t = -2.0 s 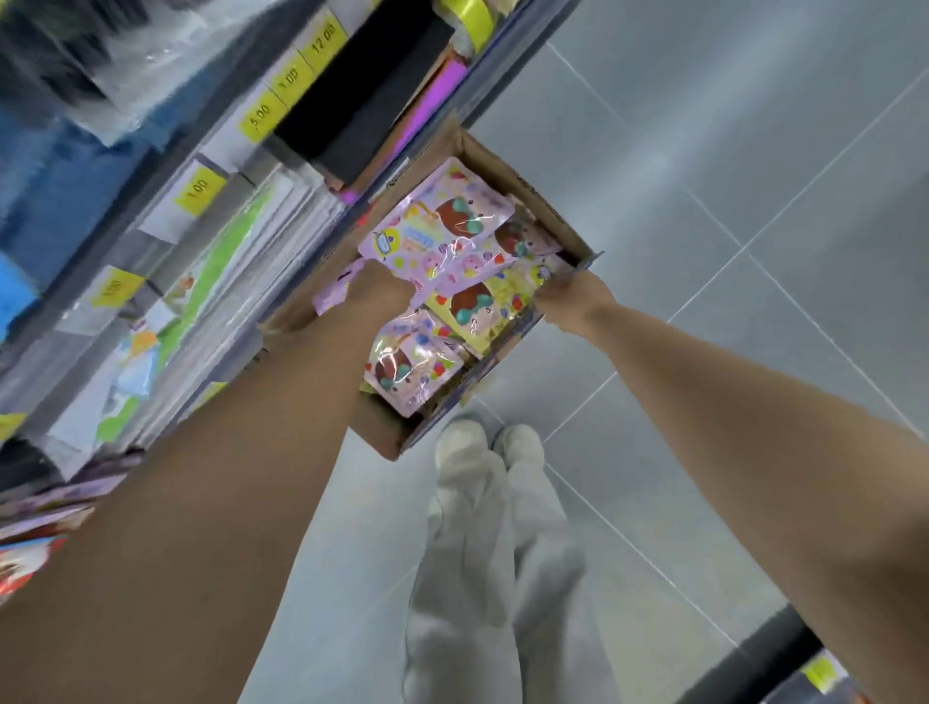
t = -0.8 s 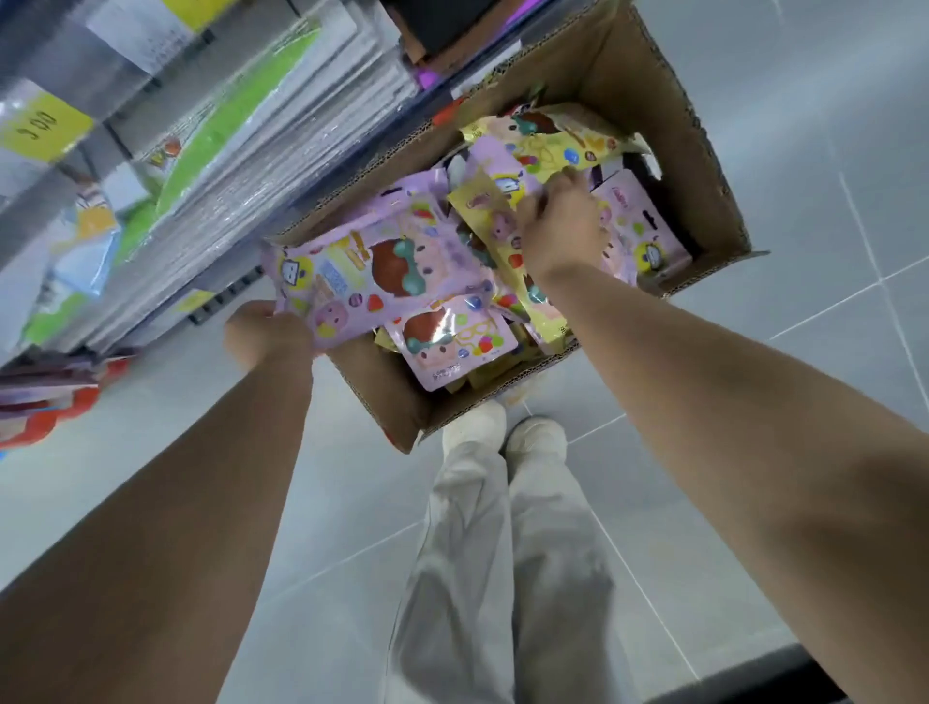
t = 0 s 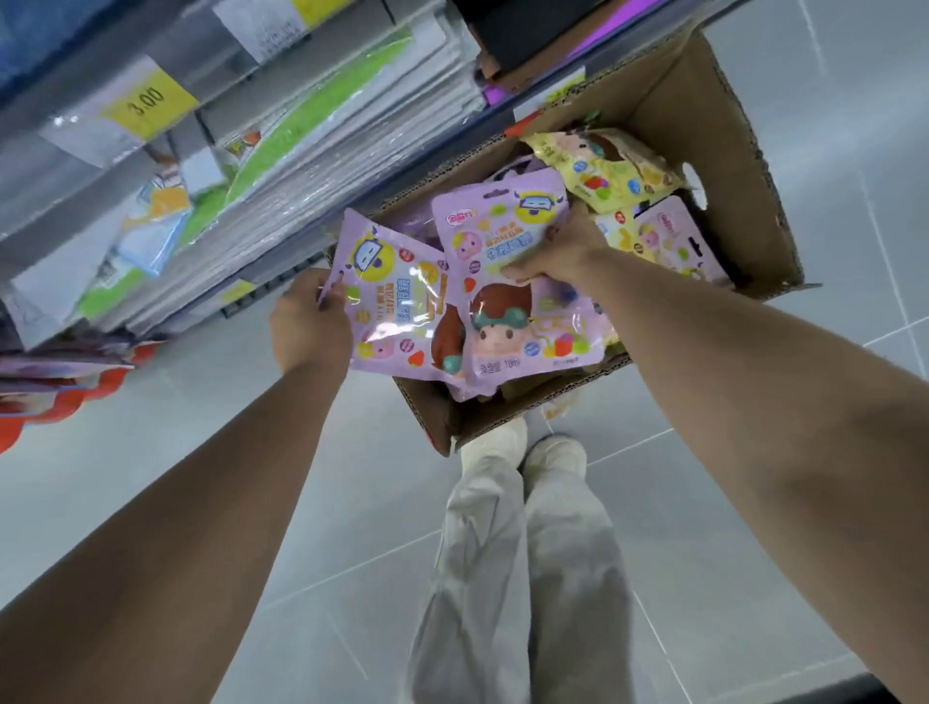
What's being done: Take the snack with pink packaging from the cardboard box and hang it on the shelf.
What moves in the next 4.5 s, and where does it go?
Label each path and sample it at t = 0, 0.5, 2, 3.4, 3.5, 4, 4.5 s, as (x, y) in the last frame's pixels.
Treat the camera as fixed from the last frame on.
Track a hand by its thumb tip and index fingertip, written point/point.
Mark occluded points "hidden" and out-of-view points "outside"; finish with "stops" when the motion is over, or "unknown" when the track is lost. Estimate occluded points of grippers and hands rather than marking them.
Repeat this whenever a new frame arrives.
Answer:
pink snack pouch: (515, 279) (498, 278) outside (69, 365) (76, 361) (102, 308) (91, 318)
left hand: (329, 287)/(340, 288) (39, 370)/(102, 331) outside outside outside outside outside
right hand: (503, 268)/(548, 228) (467, 290)/(481, 317) outside outside outside outside outside

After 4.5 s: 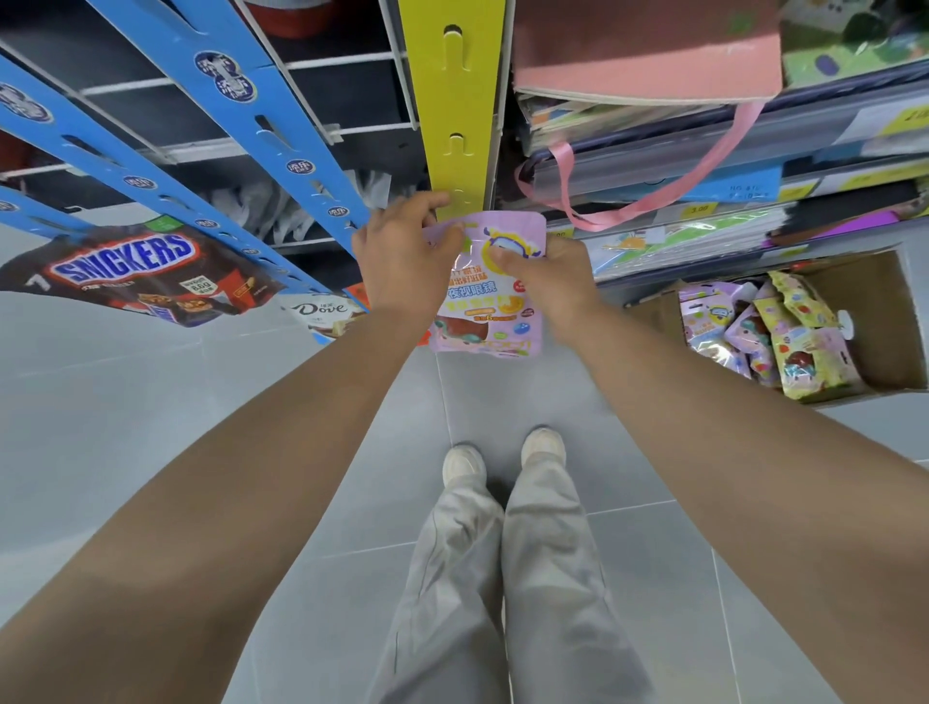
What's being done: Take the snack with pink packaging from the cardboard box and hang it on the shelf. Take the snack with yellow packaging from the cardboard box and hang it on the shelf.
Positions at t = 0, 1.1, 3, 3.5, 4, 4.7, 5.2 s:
pink snack pouch: (488, 284) (487, 228) (334, 285) stops
yellow snack pouch: (801, 300) (801, 300) (801, 300) (801, 300) (801, 300) (805, 301) (837, 321)
yellow snack pouch: (803, 360) (803, 360) (803, 360) (803, 360) (801, 362) (819, 394) (804, 373)
left hand: (454, 220)/(448, 199) (463, 175)/(462, 174) (863, 319)/(819, 310) (828, 339)/(834, 341) (796, 335)/(792, 341) (820, 312)/(804, 315) (831, 322)/(846, 313)
right hand: (488, 254)/(494, 256) (502, 187)/(507, 204) (910, 356)/(897, 357) (888, 388)/(875, 386) (871, 358)/(862, 361) (887, 371)/(878, 371) (890, 359)/(880, 369)

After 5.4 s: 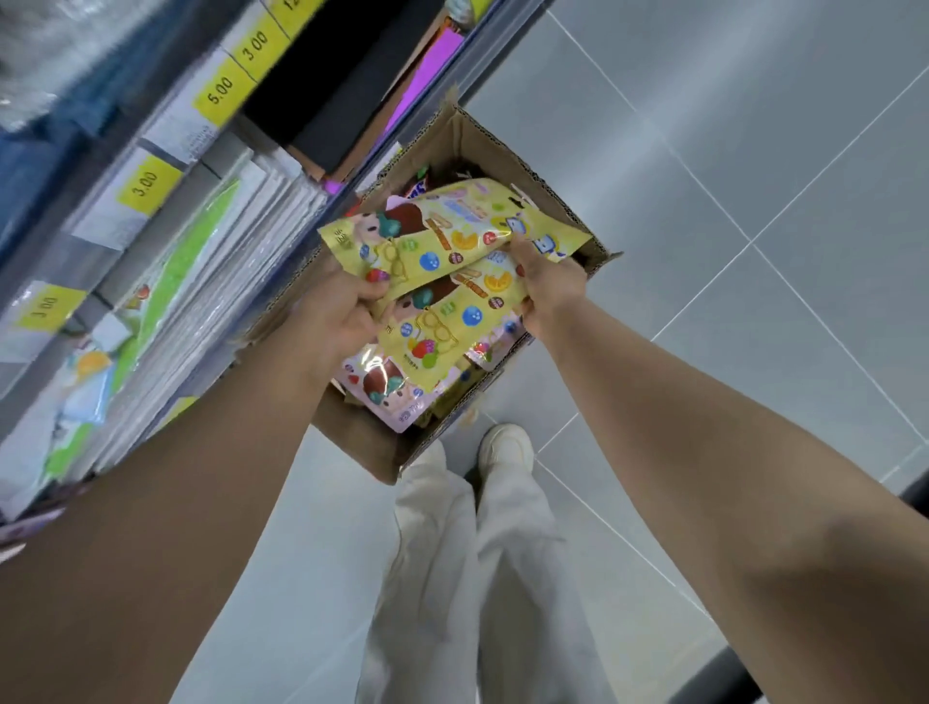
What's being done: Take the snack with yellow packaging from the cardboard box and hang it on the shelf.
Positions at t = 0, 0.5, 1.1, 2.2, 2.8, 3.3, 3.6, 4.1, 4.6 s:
yellow snack pouch: (424, 235) (282, 284) outside hidden outside outside outside outside hidden
yellow snack pouch: (462, 309) (446, 292) outside hidden outside outside outside outside outside
left hand: (393, 295)/(391, 257) (179, 290)/outside unknown
right hand: (509, 231)/(536, 255) (379, 263)/(389, 291) unknown

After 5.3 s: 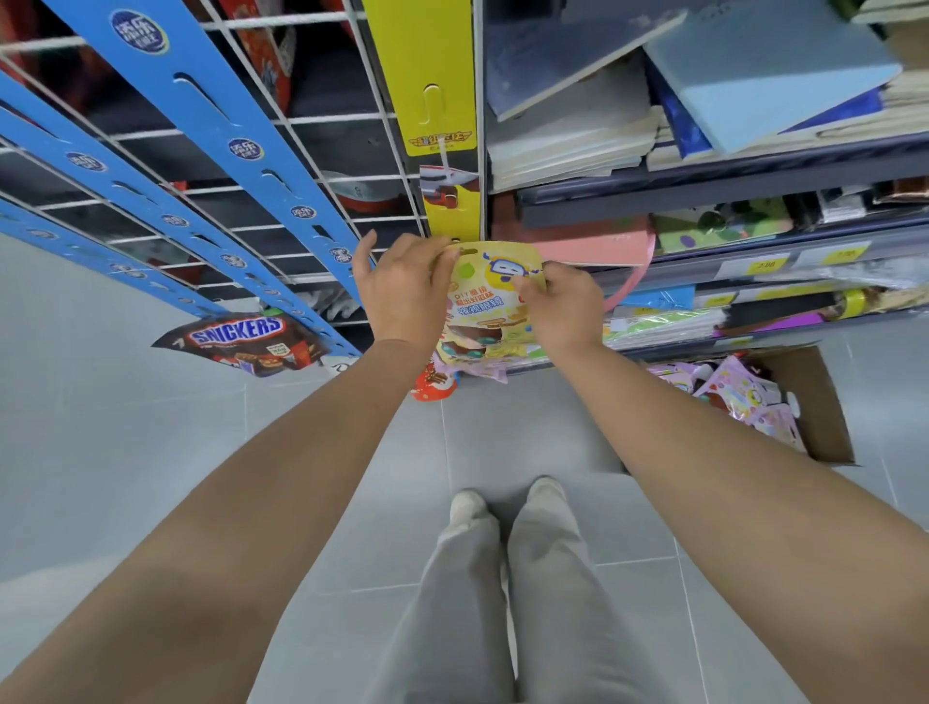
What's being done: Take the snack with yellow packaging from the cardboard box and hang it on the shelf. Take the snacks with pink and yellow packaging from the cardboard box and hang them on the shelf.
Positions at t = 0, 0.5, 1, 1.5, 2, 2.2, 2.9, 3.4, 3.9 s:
yellow snack pouch: (486, 295) (496, 288) (484, 315) (500, 324) (511, 370) stops
pink snack pouch: (736, 389) (736, 389) (736, 389) (736, 389) (736, 389) (736, 389) (736, 400) (713, 407) (770, 400)
pink snack pouch: (777, 425) (777, 425) (777, 425) (777, 425) (777, 425) (777, 425) (768, 438) (748, 445) (800, 426)
left hand: (449, 242)/(446, 241) (439, 242)/(445, 245) (445, 259)/(419, 256) (487, 321)/(413, 268) (746, 358)/(734, 360) (798, 377)/(786, 382) (751, 385)/(750, 372) (753, 385)/(744, 377) (777, 376)/(777, 379)
right hand: (520, 273)/(531, 298) (515, 264)/(524, 290) (505, 279)/(512, 319) (536, 322)/(540, 339) (800, 387)/(792, 382) (872, 419)/(865, 414) (786, 429)/(795, 431) (783, 434)/(786, 443) (827, 420)/(820, 425)

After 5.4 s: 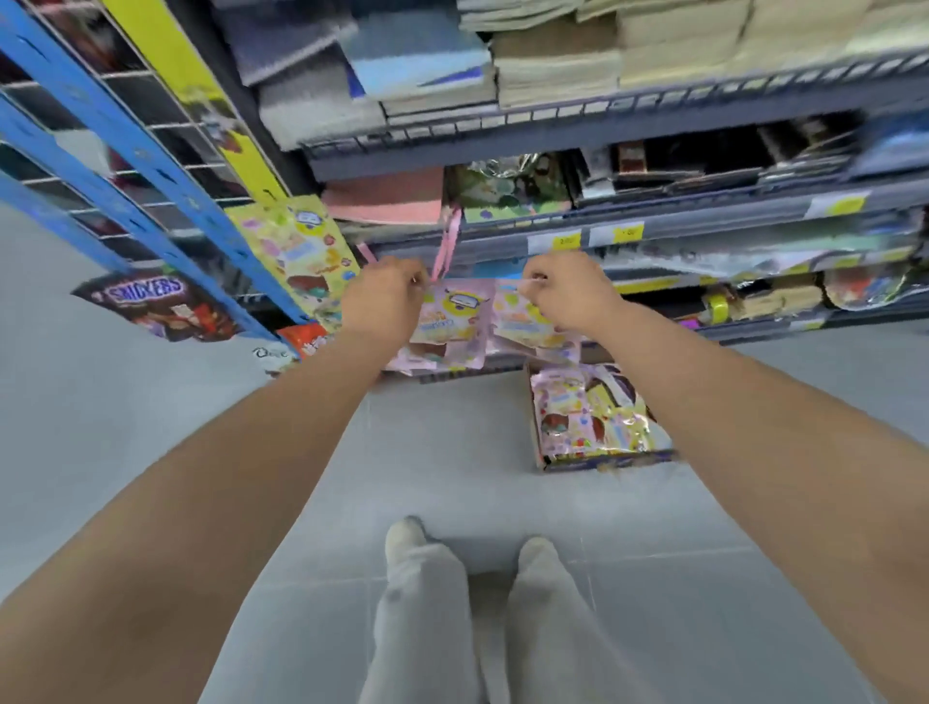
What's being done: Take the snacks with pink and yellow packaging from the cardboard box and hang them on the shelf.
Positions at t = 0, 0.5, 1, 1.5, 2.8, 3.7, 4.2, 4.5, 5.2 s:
pink snack pouch: (447, 324) (212, 224) (233, 178) (221, 168) (135, 180) stops
pink snack pouch: (531, 322) (345, 231) (363, 218) (333, 217) (294, 212) (263, 144) (266, 143) (271, 152) (265, 157)
left hand: (408, 284)/(421, 282) (182, 180)/(205, 184) (219, 138)/(242, 144) (222, 130)/(238, 139) (190, 87)/(209, 103) (155, 35)/(166, 44) (154, 41)/(172, 65) (159, 56)/(186, 76) (152, 93)/(137, 75)
right hand: (527, 282)/(532, 298) (351, 182)/(351, 200) (374, 178)/(389, 188) (336, 166)/(341, 176) (266, 137)/(279, 149) (264, 51)/(275, 58) (249, 38)/(263, 46) (249, 49)/(263, 57) (279, 164)/(284, 144)

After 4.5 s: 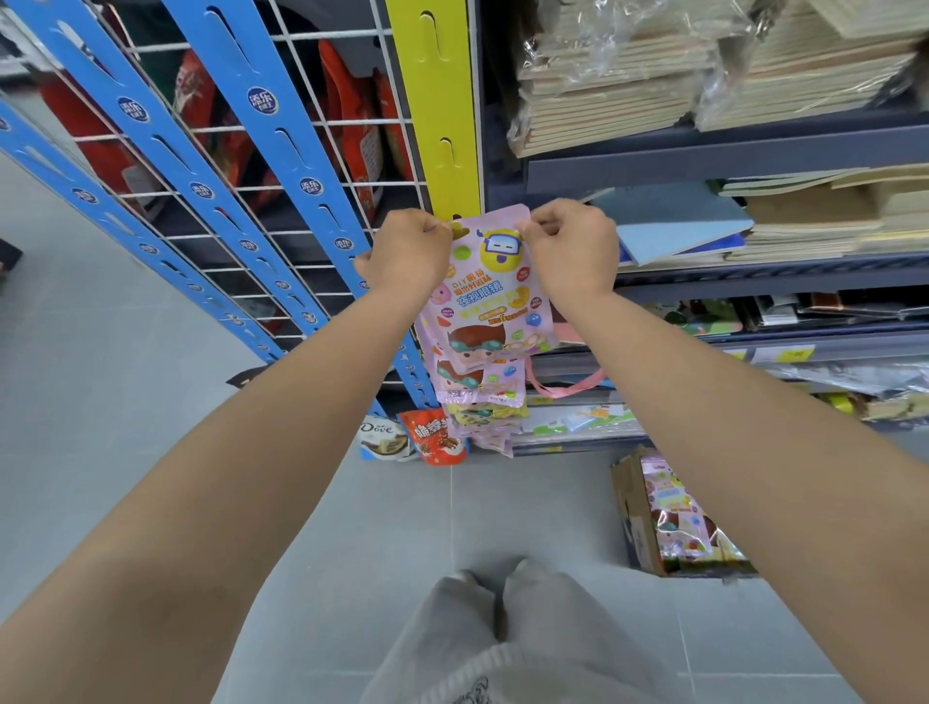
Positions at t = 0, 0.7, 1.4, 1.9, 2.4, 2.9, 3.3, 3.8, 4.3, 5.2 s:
pink snack pouch: (489, 287) (471, 312) (487, 380) stops
pink snack pouch: (682, 531) (682, 531) (682, 531) (682, 531) (686, 505) (686, 505) (742, 486) (815, 475) (625, 542) (449, 284)
yellow snack pouch: hidden hidden hidden (815, 529) (733, 526) (720, 538) (754, 513) (809, 455) (644, 463) (620, 259)
left hand: (436, 218)/(455, 235) (430, 256)/(413, 236) (729, 451)/(737, 440) (766, 480)/(767, 468) (665, 473)/(663, 462) (671, 472)/(663, 469) (727, 464)/(733, 471) (749, 438)/(766, 436) (528, 411)/(541, 398) (408, 141)/(432, 125)
right hand: (527, 216)/(529, 218) (525, 316)/(520, 290) (768, 507)/(757, 498) (837, 544)/(830, 536) (750, 531)/(754, 533) (752, 549)/(765, 545) (781, 513)/(777, 511) (852, 469)/(838, 463) (652, 418)/(641, 407) (711, 198)/(708, 204)

